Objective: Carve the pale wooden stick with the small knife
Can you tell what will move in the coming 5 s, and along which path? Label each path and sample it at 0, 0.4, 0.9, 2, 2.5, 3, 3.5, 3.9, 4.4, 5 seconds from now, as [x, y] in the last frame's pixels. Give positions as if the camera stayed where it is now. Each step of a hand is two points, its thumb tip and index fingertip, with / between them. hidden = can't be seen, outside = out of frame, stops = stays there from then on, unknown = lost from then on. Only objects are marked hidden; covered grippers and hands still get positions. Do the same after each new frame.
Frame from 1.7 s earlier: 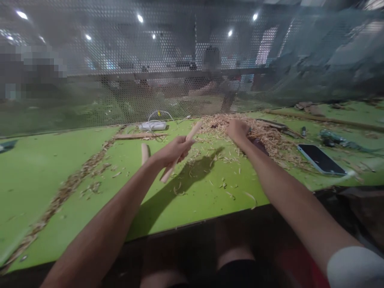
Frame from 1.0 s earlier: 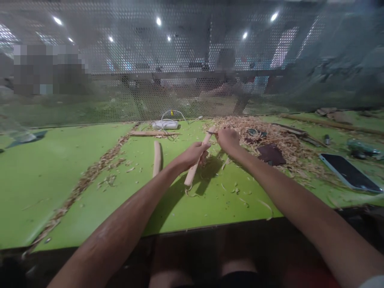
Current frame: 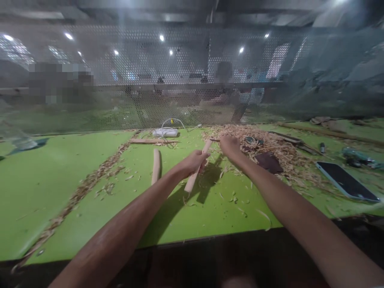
small carving knife: [218, 141] [224, 135] [209, 145] [218, 140] [218, 139] [218, 139] [209, 143] [212, 143] [225, 138] [219, 136]
left hand: [209, 153]/[205, 160] [208, 150]/[205, 158] [208, 151]/[206, 156] [213, 154]/[208, 161] [219, 154]/[212, 163] [206, 147]/[202, 158] [208, 147]/[206, 156] [210, 148]/[206, 158] [215, 156]/[211, 166] [206, 148]/[205, 157]
right hand: [223, 141]/[224, 142] [228, 134]/[230, 138] [212, 143]/[214, 146] [222, 140]/[220, 142] [231, 138]/[232, 141] [220, 138]/[218, 141] [213, 142]/[214, 147] [216, 140]/[215, 145] [230, 142]/[229, 143] [220, 139]/[221, 142]

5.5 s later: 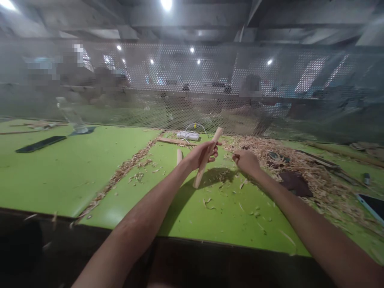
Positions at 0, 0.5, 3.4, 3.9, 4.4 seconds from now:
pale wooden stick: [208, 158] [197, 158] [206, 191] [207, 194] [201, 203]
small carving knife: [235, 154] [233, 156] [234, 150] [219, 155] [228, 154]
left hand: [215, 142]/[218, 147] [203, 132]/[201, 145] [223, 160]/[219, 169] [221, 160]/[216, 169] [222, 162]/[214, 175]
right hand: [236, 156]/[235, 161] [231, 157]/[235, 165] [237, 154]/[239, 157] [229, 155]/[228, 157] [232, 158]/[233, 162]

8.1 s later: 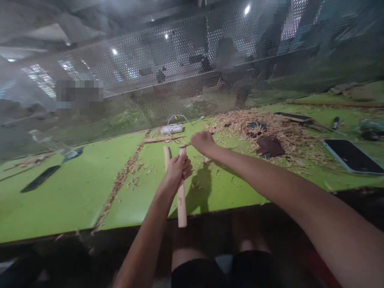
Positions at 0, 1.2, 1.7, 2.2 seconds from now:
pale wooden stick: [181, 186] [177, 211] [173, 220] [158, 267]
small carving knife: [188, 145] hidden hidden [201, 137]
left hand: [195, 150]/[187, 164] [185, 164]/[179, 178] [178, 170]/[172, 187] [170, 200]/[167, 216]

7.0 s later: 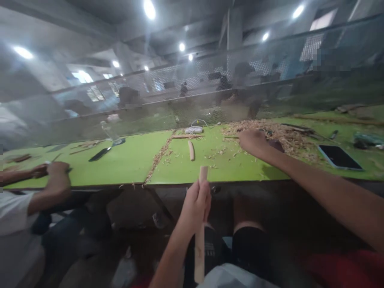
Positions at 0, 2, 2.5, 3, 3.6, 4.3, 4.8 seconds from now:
pale wooden stick: [200, 222] [200, 227] [209, 228] [226, 244] [213, 213] [215, 218] [211, 215]
small carving knife: [236, 138] [226, 142] [212, 176] [224, 151] [236, 213] [219, 191] [211, 183]
left hand: [216, 186]/[210, 200] [213, 189]/[206, 203] [216, 185]/[212, 199] [233, 198]/[227, 211] [200, 178]/[205, 184] [220, 193]/[218, 204] [219, 193]/[212, 201]
right hand: [243, 138]/[243, 140] [236, 143]/[236, 146] [220, 170]/[217, 173] [229, 153]/[232, 155] [219, 214]/[226, 226] [224, 187]/[225, 192] [215, 174]/[215, 176]

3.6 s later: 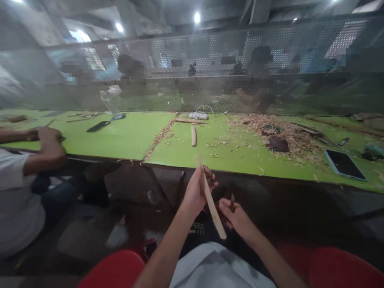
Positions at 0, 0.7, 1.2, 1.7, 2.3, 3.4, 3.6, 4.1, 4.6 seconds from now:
pale wooden stick: [210, 200] [212, 205] [209, 202] [201, 197] [208, 206] [196, 212] [205, 212] [209, 211] [207, 205]
small carving knife: [232, 203] [218, 180] [211, 172] [204, 166] [231, 153] [235, 145] [229, 162] [212, 172] [209, 158]
left hand: [203, 165]/[206, 171] [221, 183]/[216, 192] [220, 183]/[211, 189] [214, 178]/[202, 184] [222, 186]/[211, 194] [217, 192]/[204, 204] [220, 189]/[210, 200] [223, 187]/[212, 196] [227, 191]/[213, 201]
right hand: [215, 201]/[219, 213] [224, 177]/[224, 182] [217, 163]/[216, 166] [209, 158]/[208, 160] [233, 153]/[236, 156] [238, 148]/[240, 150] [232, 164]/[232, 167] [220, 167]/[217, 168] [223, 152]/[221, 154]

